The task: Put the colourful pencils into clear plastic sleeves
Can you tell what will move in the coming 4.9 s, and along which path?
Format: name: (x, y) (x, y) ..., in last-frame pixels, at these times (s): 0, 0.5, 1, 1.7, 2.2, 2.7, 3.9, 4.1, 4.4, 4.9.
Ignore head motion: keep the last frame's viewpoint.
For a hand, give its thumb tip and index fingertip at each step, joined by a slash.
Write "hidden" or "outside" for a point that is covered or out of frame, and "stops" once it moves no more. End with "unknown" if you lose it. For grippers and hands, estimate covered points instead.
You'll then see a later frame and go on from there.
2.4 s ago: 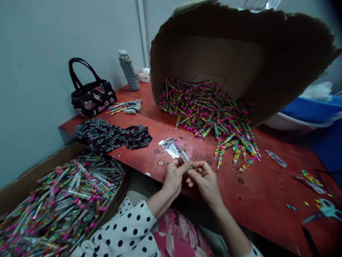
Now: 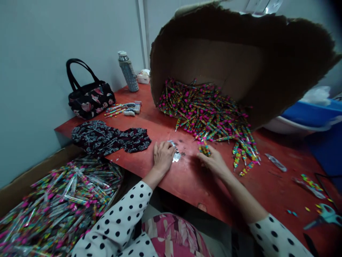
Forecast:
bunch of colourful pencils: (205, 150) (197, 149) (200, 170) (206, 174) (203, 172) (204, 168) (209, 151) (208, 157) (205, 180) (203, 177)
clear plastic sleeve: hidden hidden hidden hidden hidden hidden (195, 158) (190, 160) (186, 161) (187, 156)
left hand: (177, 151)/(177, 150) (185, 159)/(186, 157) (183, 152)/(181, 155) (194, 162)/(191, 164) (191, 166)/(189, 168) (147, 167)/(156, 158) (195, 166)/(194, 166) (193, 161)/(191, 162) (190, 158)/(187, 161) (194, 161)/(191, 164)
right hand: (198, 152)/(200, 152) (186, 148)/(191, 150) (194, 170)/(194, 163) (195, 172)/(197, 169) (190, 175)/(193, 172) (196, 169)/(195, 168) (198, 151)/(201, 151) (202, 161)/(200, 157) (199, 186)/(202, 177) (195, 182)/(200, 178)

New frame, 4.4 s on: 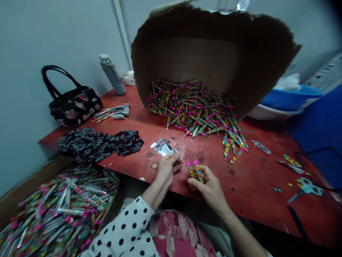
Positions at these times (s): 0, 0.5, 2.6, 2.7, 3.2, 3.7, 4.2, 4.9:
bunch of colourful pencils: (196, 172) (194, 170) (235, 159) (232, 155) (186, 152) (189, 147) (193, 172) (198, 160)
clear plastic sleeve: hidden hidden hidden hidden (170, 155) (178, 152) (174, 156) (176, 155)
left hand: (180, 153)/(178, 157) (184, 156)/(182, 159) (164, 152)/(161, 145) (169, 151)/(165, 144) (175, 159)/(179, 152) (181, 159)/(183, 163) (174, 152)/(174, 156) (180, 154)/(177, 158)
right hand: (190, 179)/(193, 170) (187, 175)/(192, 171) (230, 163)/(235, 162) (226, 160)/(229, 161) (179, 152)/(181, 153) (180, 147)/(185, 148) (187, 178)/(188, 171) (190, 163)/(191, 158)

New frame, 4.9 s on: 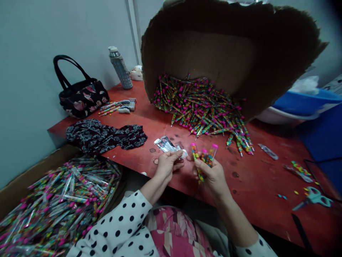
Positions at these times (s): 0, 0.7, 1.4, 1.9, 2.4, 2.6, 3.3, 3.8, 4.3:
bunch of colourful pencils: (203, 158) (196, 167) (197, 172) (198, 171) (200, 172) (199, 171) (201, 174) (204, 176) (199, 170)
clear plastic sleeve: (180, 151) (173, 156) (176, 153) (177, 153) (177, 153) (177, 153) (179, 156) stops
left hand: (184, 151)/(181, 155) (175, 153)/(175, 155) (186, 156)/(183, 159) (181, 154)/(181, 158) (186, 159)/(185, 160) (186, 159)/(187, 162) (186, 161)/(192, 163) (185, 162)/(188, 165) (186, 162)/(189, 169)
right hand: (194, 160)/(196, 156) (189, 170)/(190, 165) (189, 174)/(189, 169) (190, 174)/(189, 168) (191, 175)/(190, 168) (190, 174)/(190, 168) (189, 175)/(188, 171) (190, 178)/(191, 180) (187, 171)/(188, 173)

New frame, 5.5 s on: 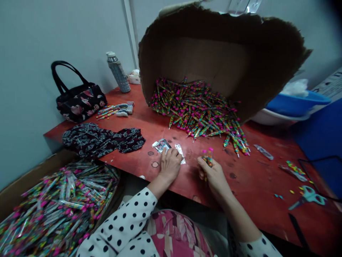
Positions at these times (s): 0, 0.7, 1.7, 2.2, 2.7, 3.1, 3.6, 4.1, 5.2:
bunch of colourful pencils: (207, 160) (195, 150) (196, 172) (199, 172) (198, 170) (200, 164) (212, 141) (204, 130) (191, 137)
left hand: (181, 158)/(181, 158) (187, 165)/(191, 161) (184, 154)/(183, 157) (187, 155)/(186, 159) (183, 157)/(182, 159) (191, 165)/(188, 168) (114, 169)/(132, 164) (155, 160)/(160, 160) (176, 156)/(178, 155)
right hand: (198, 159)/(201, 165) (186, 151)/(190, 153) (191, 176)/(192, 173) (192, 174)/(194, 172) (190, 174)/(190, 171) (189, 170)/(190, 169) (206, 140)/(208, 144) (201, 133)/(204, 133) (180, 145)/(185, 145)

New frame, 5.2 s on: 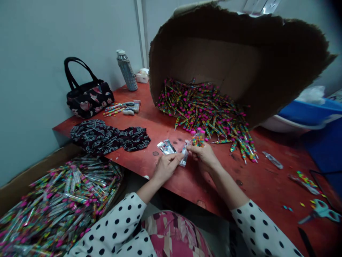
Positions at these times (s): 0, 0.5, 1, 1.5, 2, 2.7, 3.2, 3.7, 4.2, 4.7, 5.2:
bunch of colourful pencils: (198, 140) (200, 159) (190, 150) (189, 168) (192, 168) (197, 168) (190, 167) (208, 161) (205, 155) (204, 150) (208, 154)
clear plastic sleeve: (184, 154) (178, 152) (171, 153) (173, 157) (175, 158) (176, 156) (159, 161) hidden hidden hidden hidden
clear plastic sleeve: hidden hidden (184, 156) (184, 156) (184, 156) (184, 156) (184, 156) (185, 155) (184, 155) (195, 163) (190, 159)
left hand: (183, 158)/(184, 157) (180, 152)/(180, 155) (171, 156)/(171, 159) (175, 152)/(177, 155) (180, 160)/(182, 161) (183, 163)/(184, 165) (163, 167)/(165, 168) (189, 163)/(188, 159) (188, 163)/(187, 161) (193, 166)/(197, 159) (192, 159)/(191, 161)
right hand: (187, 147)/(192, 147) (192, 164)/(193, 162) (187, 155)/(190, 153) (179, 175)/(182, 171) (181, 173)/(184, 170) (185, 174)/(187, 174) (179, 172)/(180, 173) (199, 162)/(199, 167) (196, 155)/(195, 159) (193, 152)/(197, 153) (200, 154)/(198, 156)

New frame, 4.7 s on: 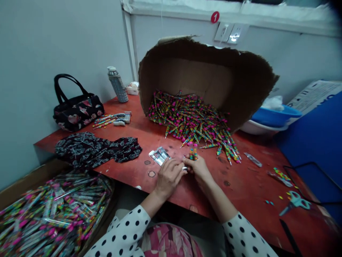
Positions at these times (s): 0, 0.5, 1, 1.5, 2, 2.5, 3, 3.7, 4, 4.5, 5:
bunch of colourful pencils: (193, 155) (196, 158) (188, 183) (199, 181) (198, 177) (198, 151) (193, 143) (203, 147) (195, 159) (189, 152) (184, 150)
clear plastic sleeve: (184, 168) (179, 164) (174, 159) (179, 161) (175, 163) hidden hidden hidden hidden hidden hidden
clear plastic sleeve: hidden hidden hidden hidden hidden hidden hidden hidden hidden (169, 162) (176, 159)
left hand: (183, 171)/(186, 164) (182, 164)/(182, 167) (177, 158)/(177, 162) (186, 169)/(184, 171) (182, 170)/(180, 171) (81, 195)/(111, 174) (149, 162)/(152, 162) (170, 166)/(172, 164) (164, 163)/(167, 161) (169, 157)/(168, 158) (175, 165)/(174, 156)
right hand: (182, 158)/(186, 158) (189, 159)/(187, 161) (186, 186)/(187, 194) (187, 179)/(189, 178) (183, 180)/(186, 178) (191, 152)/(192, 158) (190, 146)/(195, 144) (207, 147)/(203, 144) (198, 155)/(193, 157) (182, 157)/(185, 155) (176, 156)/(179, 158)

